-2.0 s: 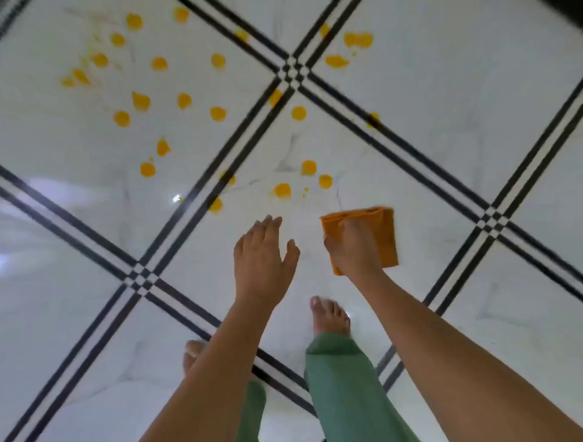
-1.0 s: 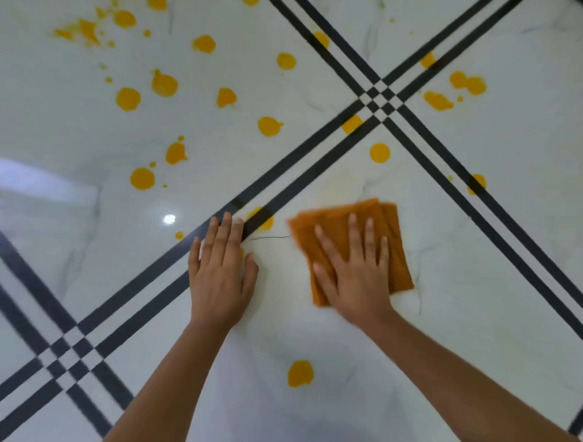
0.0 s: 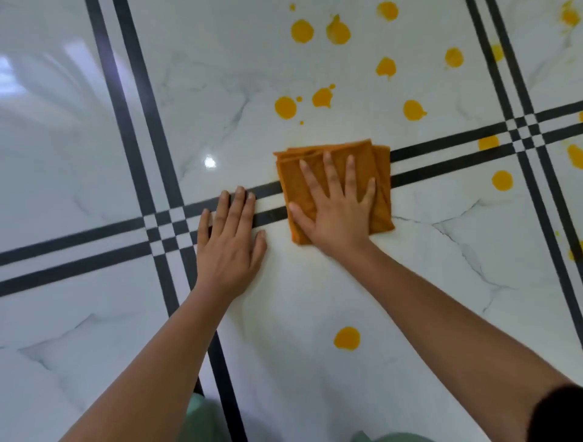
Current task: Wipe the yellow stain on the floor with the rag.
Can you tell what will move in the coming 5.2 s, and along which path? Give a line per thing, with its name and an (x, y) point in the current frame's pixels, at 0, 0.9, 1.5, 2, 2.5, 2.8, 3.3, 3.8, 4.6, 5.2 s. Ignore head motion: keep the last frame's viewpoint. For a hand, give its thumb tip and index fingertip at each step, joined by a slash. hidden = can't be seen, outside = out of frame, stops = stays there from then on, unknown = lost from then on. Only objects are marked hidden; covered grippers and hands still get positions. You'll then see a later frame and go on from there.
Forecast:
orange rag: (335, 192) (371, 281) (353, 195) (320, 205) (466, 249) (505, 253) (548, 208) (537, 204) outside outside
left hand: (261, 230)/(248, 193) (290, 251)/(277, 212) (254, 229)/(236, 192) (251, 232)/(233, 193) (348, 210)/(334, 169) (431, 185)/(418, 141) (458, 171)/(454, 139) (576, 231)/(570, 187) outside outside
right hand: (293, 205)/(307, 164) (332, 306)/(334, 258) (308, 209)/(320, 167) (280, 231)/(282, 187) (424, 257)/(433, 217) (464, 259)/(471, 219) (510, 200)/(527, 174) outside outside outside

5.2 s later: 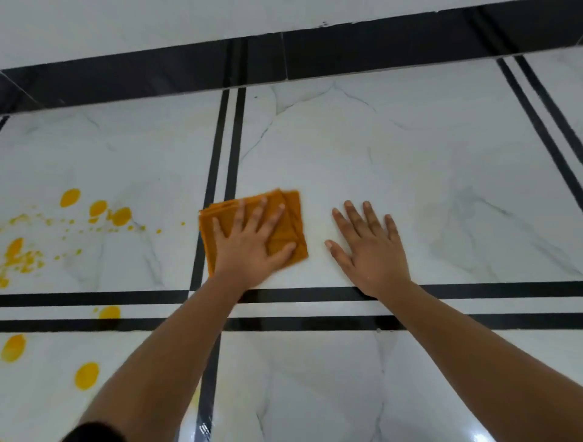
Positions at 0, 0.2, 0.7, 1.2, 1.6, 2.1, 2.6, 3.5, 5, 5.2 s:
orange rag: (253, 233) (265, 252) (205, 227) (153, 271) (111, 234) (110, 233) (87, 258) (119, 396) (167, 426) (96, 422)
left hand: (294, 242)/(279, 201) (306, 265)/(292, 217) (248, 221)/(224, 189) (193, 276)/(178, 232) (149, 224)/(125, 199) (150, 219)/(121, 196) (129, 246)/(103, 220) (171, 380)/(139, 337) outside outside
right hand: (333, 239)/(337, 203) (333, 240)/(337, 204) (301, 243)/(305, 203) (223, 243)/(230, 214) (178, 226)/(179, 197) (166, 234)/(172, 200) (159, 242)/(167, 205) (164, 307)/(174, 268) (167, 381)/(179, 376) (52, 398)/(59, 401)

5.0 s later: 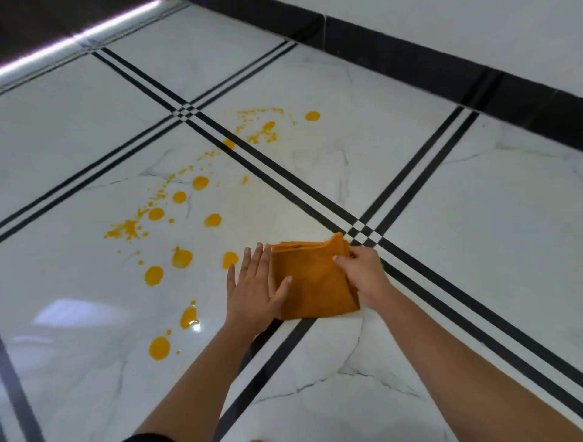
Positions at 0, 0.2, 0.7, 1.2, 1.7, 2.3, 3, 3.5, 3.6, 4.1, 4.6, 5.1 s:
orange rag: (314, 278) (320, 240) (272, 260) (240, 258) (200, 295) (166, 298) (188, 316) (230, 302) (234, 285) (258, 288) (300, 243) (339, 213)
left hand: (291, 275)/(267, 240) (256, 265)/(230, 238) (181, 291)/(160, 269) (147, 320)/(129, 300) (125, 323)/(106, 304) (102, 353)/(77, 332) (116, 363)/(92, 340) (147, 365)/(124, 338) (152, 360)/(130, 332) (196, 319)/(183, 287) (229, 275)/(216, 247) (276, 242)/(263, 216)
right hand: (335, 255)/(335, 259) (315, 212)/(312, 217) (233, 252)/(275, 220) (211, 266)/(214, 244) (180, 315)/(169, 298) (132, 317)/(129, 291) (154, 339)/(155, 311) (204, 320)/(200, 297) (202, 292)/(207, 266) (238, 304)/(228, 277) (270, 243)/(279, 217) (320, 208)/(323, 191)

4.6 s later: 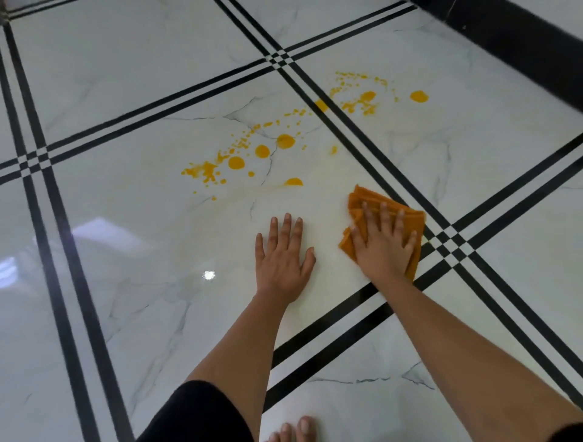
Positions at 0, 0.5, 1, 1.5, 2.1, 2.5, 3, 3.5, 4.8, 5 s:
orange rag: (384, 233) (435, 213) (480, 222) (523, 226) outside hidden hidden hidden hidden outside
left hand: (310, 248)/(296, 214) (364, 226)/(350, 195) (441, 220)/(425, 190) (462, 231)/(448, 203) outside unknown
right hand: (353, 225)/(366, 200) (419, 202)/(418, 183) (460, 219)/(455, 197) (500, 218)/(506, 203) outside unknown

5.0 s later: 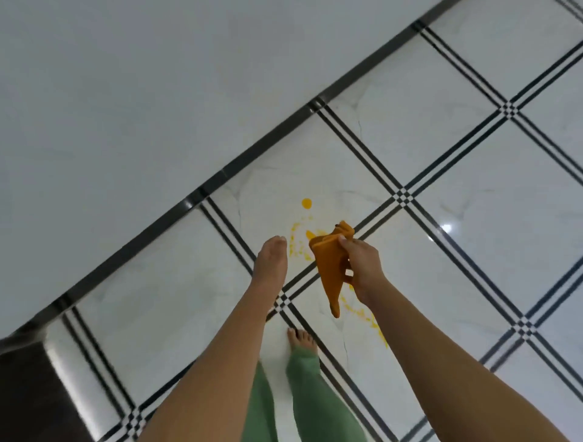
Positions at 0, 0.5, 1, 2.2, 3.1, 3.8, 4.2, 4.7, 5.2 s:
orange rag: (331, 262) (318, 216) (313, 214) (317, 255) (298, 255) (316, 271) (320, 270) (344, 260) (369, 288)
left hand: (281, 237)/(279, 234) (295, 200)/(292, 193) (280, 211)/(278, 202) (286, 247)/(282, 234) (270, 252)/(266, 238) (308, 252)/(306, 237) (333, 280)/(327, 260) (357, 277)/(362, 258) (373, 308)/(390, 296)
right hand: (339, 237)/(337, 239) (314, 204)/(326, 199) (299, 213)/(301, 199) (302, 250)/(306, 235) (281, 253)/(282, 239) (317, 268)/(320, 254) (355, 291)/(359, 281) (378, 293)/(388, 285) (402, 321)/(414, 319)

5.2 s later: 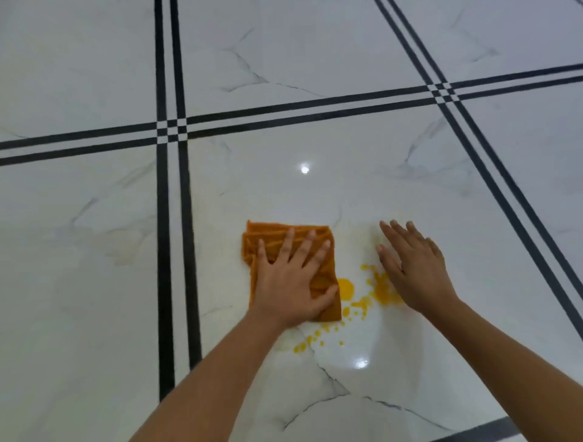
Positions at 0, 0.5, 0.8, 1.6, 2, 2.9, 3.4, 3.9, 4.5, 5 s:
orange rag: (291, 272) (303, 250) (282, 278) (402, 280) (411, 235) (318, 282) (273, 337) (247, 342) (211, 253) (185, 297)
left hand: (332, 285)/(324, 241) (348, 258)/(326, 220) (326, 291)/(305, 247) (292, 310)/(276, 275) (309, 253)/(296, 217) (242, 296)/(226, 259) (175, 345)/(158, 306) (162, 347)/(137, 309) (123, 297)/(96, 264) (97, 303)/(74, 272)
right hand: (379, 245)/(383, 220) (419, 266)/(415, 238) (408, 278)/(401, 248) (365, 277)/(373, 246) (376, 228)/(385, 205) (285, 300)/(280, 259) (253, 373)/(232, 341) (220, 377)/(209, 334) (179, 270)/(178, 235) (155, 329)/(151, 294)

